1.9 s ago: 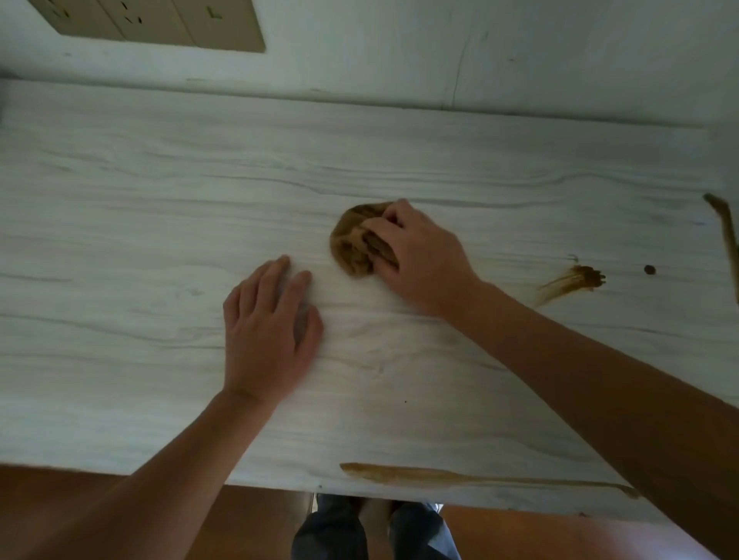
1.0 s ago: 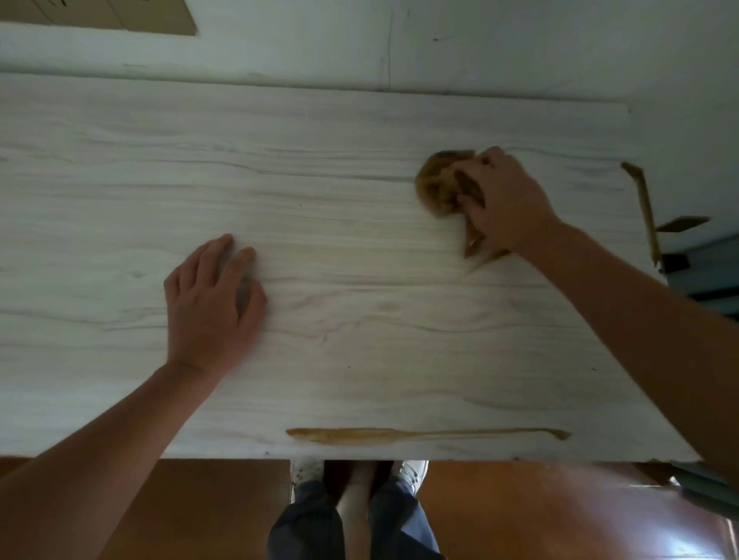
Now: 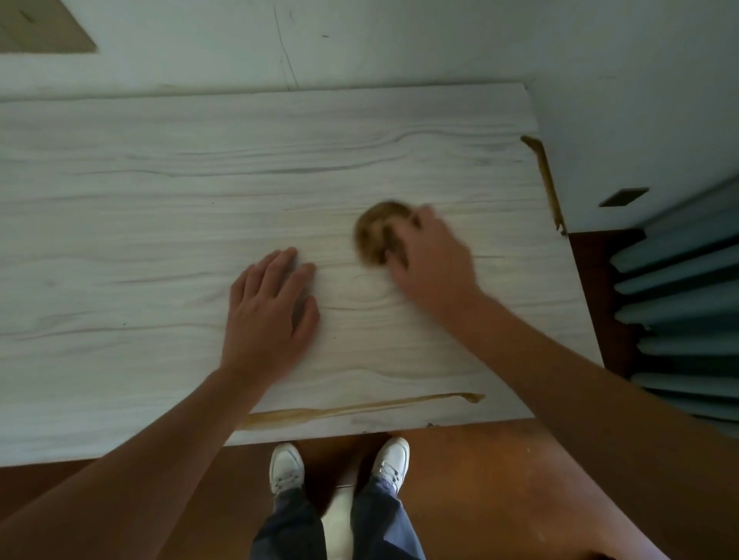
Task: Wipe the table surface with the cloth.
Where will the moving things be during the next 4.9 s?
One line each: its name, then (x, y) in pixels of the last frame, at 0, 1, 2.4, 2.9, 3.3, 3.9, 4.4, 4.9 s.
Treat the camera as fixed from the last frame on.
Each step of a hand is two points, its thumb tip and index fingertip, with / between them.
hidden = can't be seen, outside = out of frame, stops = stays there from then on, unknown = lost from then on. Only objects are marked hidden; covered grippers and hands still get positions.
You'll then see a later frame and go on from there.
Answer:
crumpled brown cloth: (382, 232) (375, 328) (389, 311) (470, 285) (437, 277) (410, 292) (418, 249) (448, 177)
left hand: (309, 298)/(304, 267) (307, 297)/(303, 266) (308, 299)/(306, 266) (308, 300)/(305, 267) (307, 299)/(305, 267) (307, 300)/(304, 266) (308, 300)/(304, 268) (400, 251)/(390, 224)
right hand: (391, 251)/(393, 224) (396, 350)/(379, 319) (398, 328)/(404, 289) (490, 290)/(510, 260) (437, 272)/(444, 257) (405, 327)/(417, 284) (419, 272)/(422, 244) (476, 187)/(453, 169)

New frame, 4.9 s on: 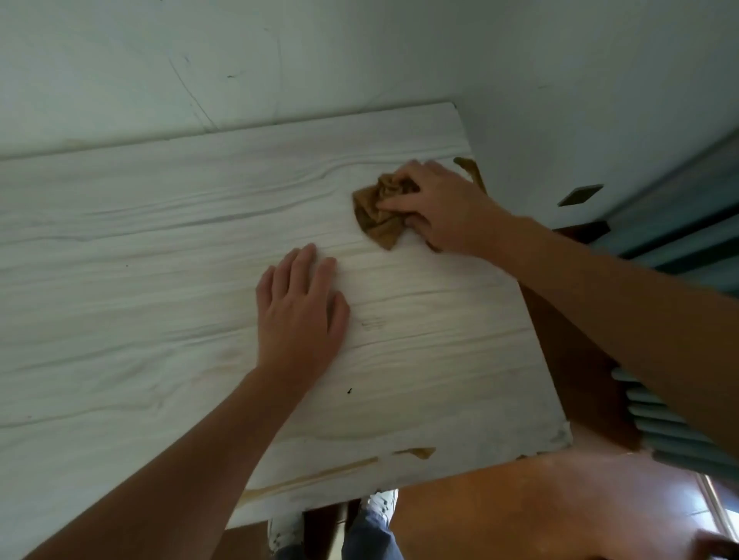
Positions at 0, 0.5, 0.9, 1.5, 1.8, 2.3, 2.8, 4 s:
crumpled brown cloth: (381, 210) (401, 135) (417, 120) (435, 125) (443, 186) (438, 176) (462, 258) (438, 125)
right hand: (410, 218)/(385, 201) (418, 157)/(405, 132) (444, 130)/(424, 106) (453, 135)/(444, 103) (459, 209)/(452, 173) (460, 187)/(445, 154) (483, 283)/(473, 244) (458, 134)/(445, 112)

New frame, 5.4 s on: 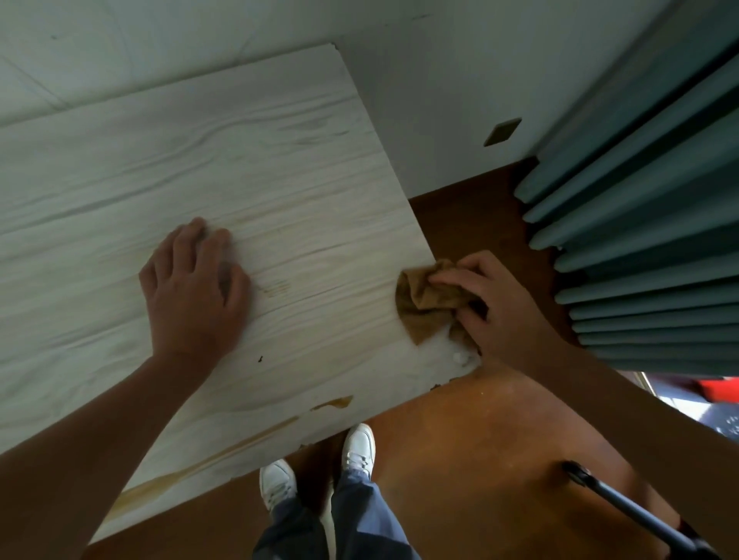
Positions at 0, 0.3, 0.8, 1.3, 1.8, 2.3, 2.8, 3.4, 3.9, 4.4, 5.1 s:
crumpled brown cloth: (430, 300) (385, 206) (451, 343) (367, 319) (237, 416) (336, 354) (294, 403) (262, 446) (302, 326) (320, 354) (278, 363)
left hand: (233, 270)/(220, 238) (233, 271)/(221, 239) (234, 271)/(221, 240) (194, 324)/(195, 289) (62, 463)/(79, 416) stops
right hand: (457, 305)/(434, 279) (410, 211)/(391, 185) (478, 347)/(454, 320) (376, 337)/(385, 301) (256, 443)/(250, 395) (345, 382)/(362, 341) (319, 424)/(313, 376) (291, 457)/(275, 414) (317, 349)/(322, 310) (343, 367)/(337, 321) (299, 380)/(300, 337)

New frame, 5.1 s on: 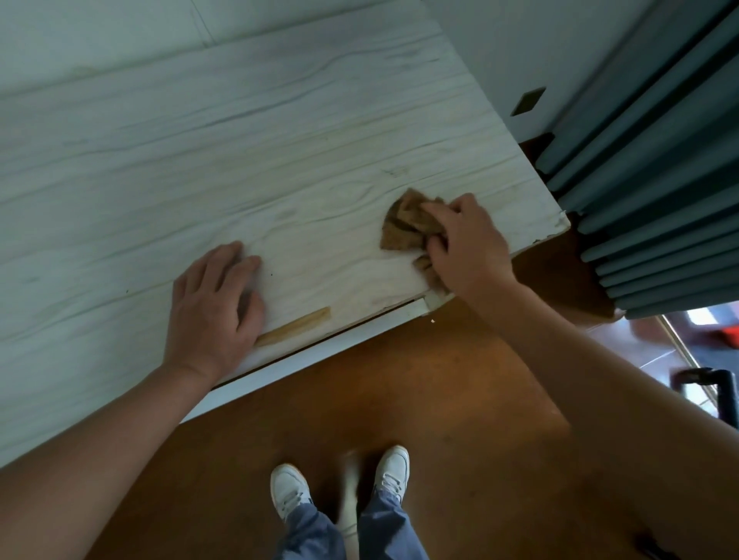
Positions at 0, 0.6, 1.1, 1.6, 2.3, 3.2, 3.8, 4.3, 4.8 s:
crumpled brown cloth: (410, 223) (305, 301) (246, 332) (230, 342) (135, 405) (163, 395) (399, 431) (436, 373) (346, 179)
left hand: (255, 295)/(252, 265) (247, 290)/(249, 265) (76, 393)/(70, 356) (76, 393)/(68, 355) (77, 392)/(68, 357) (81, 392)/(74, 355) (173, 382)/(176, 373) (270, 361)/(277, 373) (184, 259)/(204, 278)
right hand: (431, 231)/(428, 200) (327, 313)/(315, 275) (260, 350)/(263, 309) (252, 354)/(248, 312) (154, 415)/(146, 372) (191, 404)/(182, 364) (417, 434)/(408, 393) (449, 373)/(437, 327) (353, 171)/(333, 146)

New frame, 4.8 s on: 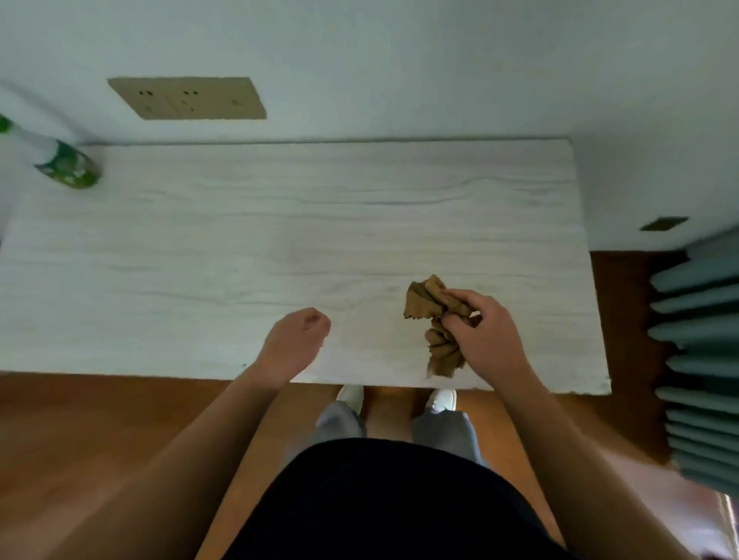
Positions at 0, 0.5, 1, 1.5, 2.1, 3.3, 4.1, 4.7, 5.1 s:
crumpled brown cloth: (439, 315) (407, 205) (510, 161) (531, 155) (430, 157) (156, 162) (122, 290) outside (25, 353)
left hand: (326, 319)/(331, 331) (285, 251)/(272, 242) (337, 237)/(325, 222) (337, 236)/(324, 219) (297, 229)/(295, 216) (77, 262)/(72, 243) (30, 336)/(28, 320) outside outside
right hand: (445, 313)/(440, 291) (414, 200)/(407, 183) (521, 166)/(529, 150) (537, 164)/(549, 150) (430, 165)/(441, 148) (158, 165)/(160, 146) (127, 295)/(125, 268) outside (37, 363)/(33, 336)

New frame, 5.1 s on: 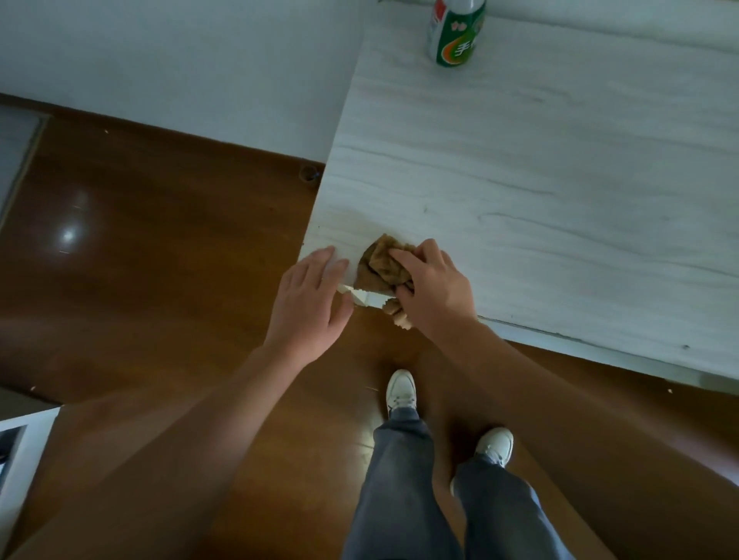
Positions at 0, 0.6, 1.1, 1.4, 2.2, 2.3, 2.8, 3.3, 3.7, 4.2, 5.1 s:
crumpled brown cloth: (385, 268) (641, 326) outside outside outside outside (566, 416) (384, 274) (306, 263) (338, 176) (354, 52)
left hand: (349, 292)/(342, 264) (507, 318)/(478, 285) outside/(718, 323) outside outside/(710, 367) (704, 395)/(653, 384) (380, 419)/(388, 417) (293, 314)/(298, 314) (248, 299)/(261, 304) (264, 219)/(274, 223) (312, 171)/(326, 178)
right hand: (402, 284)/(395, 249) (663, 349)/(667, 313) outside outside outside outside (583, 420)/(567, 376) (400, 271)/(383, 243) (317, 263)/(301, 246) (357, 172)/(344, 151) (366, 48)/(362, 29)

